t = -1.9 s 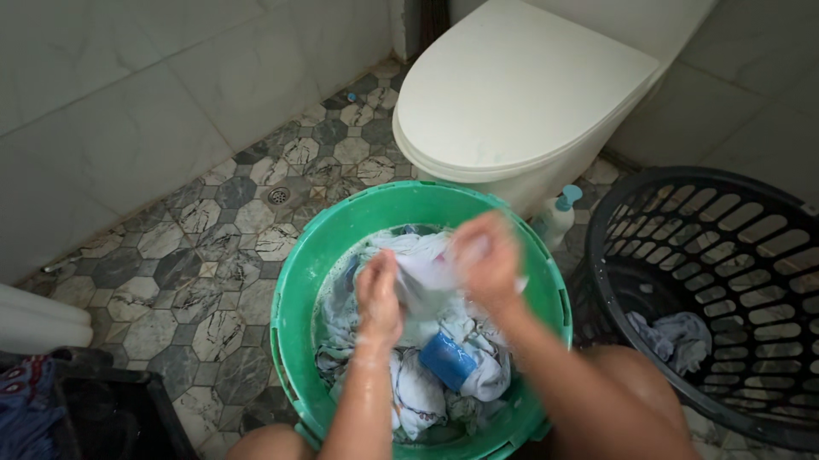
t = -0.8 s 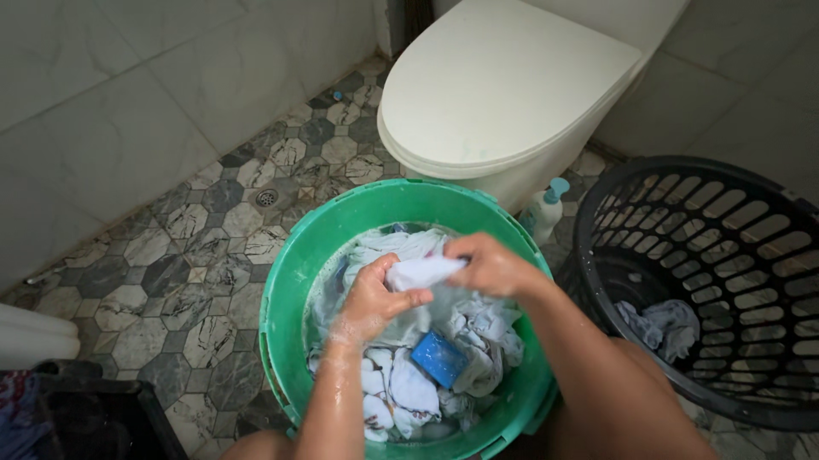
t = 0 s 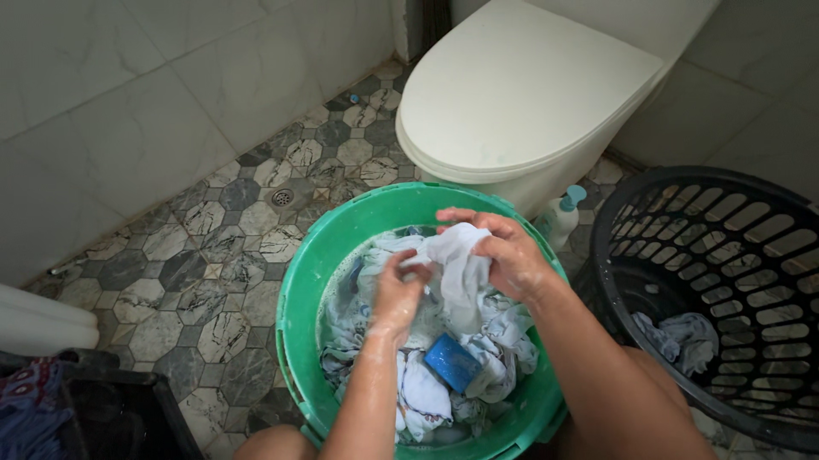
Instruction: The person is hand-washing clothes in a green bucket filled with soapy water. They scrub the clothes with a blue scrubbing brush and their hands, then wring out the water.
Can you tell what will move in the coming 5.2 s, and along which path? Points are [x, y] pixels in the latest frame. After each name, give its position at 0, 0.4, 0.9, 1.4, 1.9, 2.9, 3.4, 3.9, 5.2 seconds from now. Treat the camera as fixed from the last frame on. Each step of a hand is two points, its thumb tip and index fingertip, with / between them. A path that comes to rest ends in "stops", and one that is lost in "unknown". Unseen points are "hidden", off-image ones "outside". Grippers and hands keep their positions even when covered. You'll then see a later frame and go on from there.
wet white garment: [458, 268] [445, 266] [429, 285] [425, 284] [459, 272] [453, 293] [467, 270] [424, 283] [433, 283]
left hand: [430, 267]/[423, 260] [396, 256]/[397, 256] [389, 249]/[403, 259] [419, 269]/[425, 275] [467, 315]/[447, 274] [430, 261]/[443, 271] [434, 279]/[431, 276] [408, 266]/[419, 264] [408, 278]/[420, 299]
right hand: [477, 248]/[478, 241] [477, 230]/[480, 231] [413, 280]/[414, 280] [412, 291]/[412, 283] [466, 256]/[463, 250] [475, 253]/[464, 215] [514, 205]/[520, 195] [387, 311]/[398, 305] [401, 278]/[407, 273]

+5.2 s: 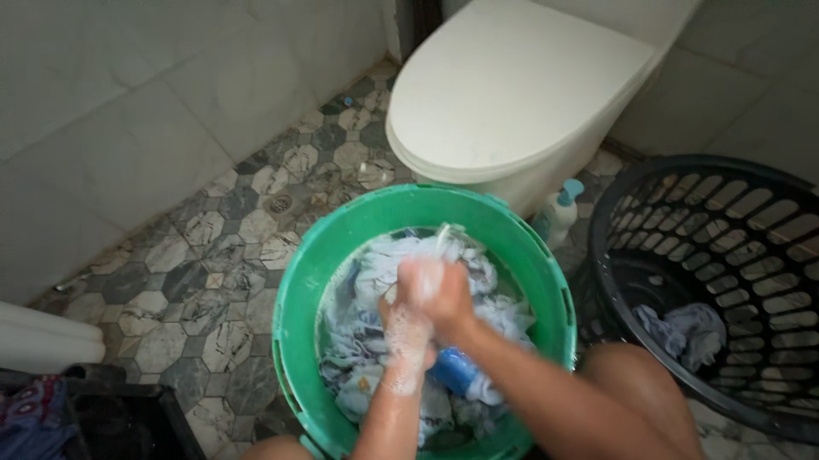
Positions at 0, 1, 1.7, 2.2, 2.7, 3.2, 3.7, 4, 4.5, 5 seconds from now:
wet white garment: [425, 281] [401, 300] [427, 279] [401, 296] [401, 299] [442, 270] [417, 280] [417, 275] [420, 297] [465, 280]
left hand: [400, 276]/[413, 297] [372, 276]/[399, 282] [431, 294]/[421, 282] [396, 278]/[403, 272] [325, 239]/[352, 252] [401, 266]/[413, 267] [421, 286]/[421, 262] [409, 276]/[415, 261] [380, 260]/[407, 285] [434, 306]/[432, 303]
right hand: [391, 278]/[398, 272] [422, 257]/[426, 244] [441, 291]/[435, 278] [411, 253]/[422, 243] [451, 313]/[453, 296] [478, 213]/[489, 203] [400, 271]/[413, 268] [397, 264]/[410, 257] [434, 260]/[434, 229] [538, 181]/[523, 194]

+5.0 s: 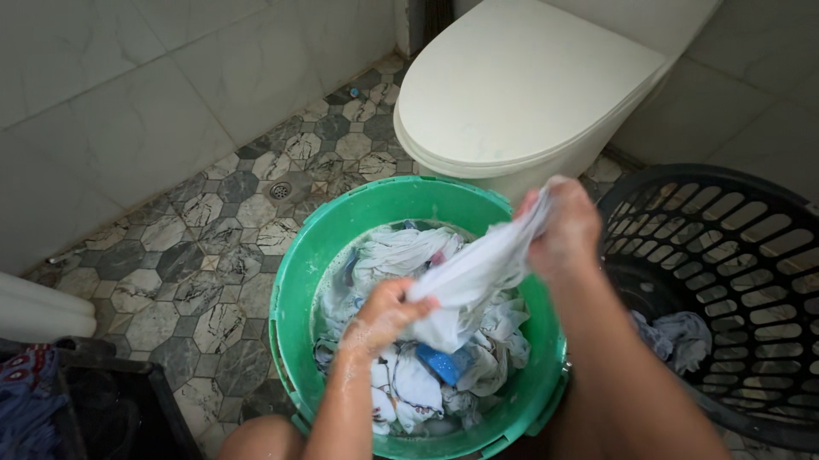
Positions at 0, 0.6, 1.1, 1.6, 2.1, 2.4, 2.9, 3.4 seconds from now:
wet white garment: [471, 277] [434, 299] [454, 269] [432, 295] [456, 269] [465, 262] [427, 298] [453, 272]
left hand: [439, 301]/[437, 299] [412, 254]/[432, 265] [416, 260]/[421, 262] [414, 266]/[422, 253] [456, 317]/[451, 283] [427, 279]/[437, 267] [423, 257]/[418, 250] [409, 293]/[408, 271]
right hand: [549, 184]/[533, 196] [407, 264]/[420, 254] [496, 216]/[498, 211] [415, 260]/[427, 262] [464, 254]/[456, 240] [530, 194]/[524, 197] [434, 236]/[439, 249] [482, 265]/[467, 250]

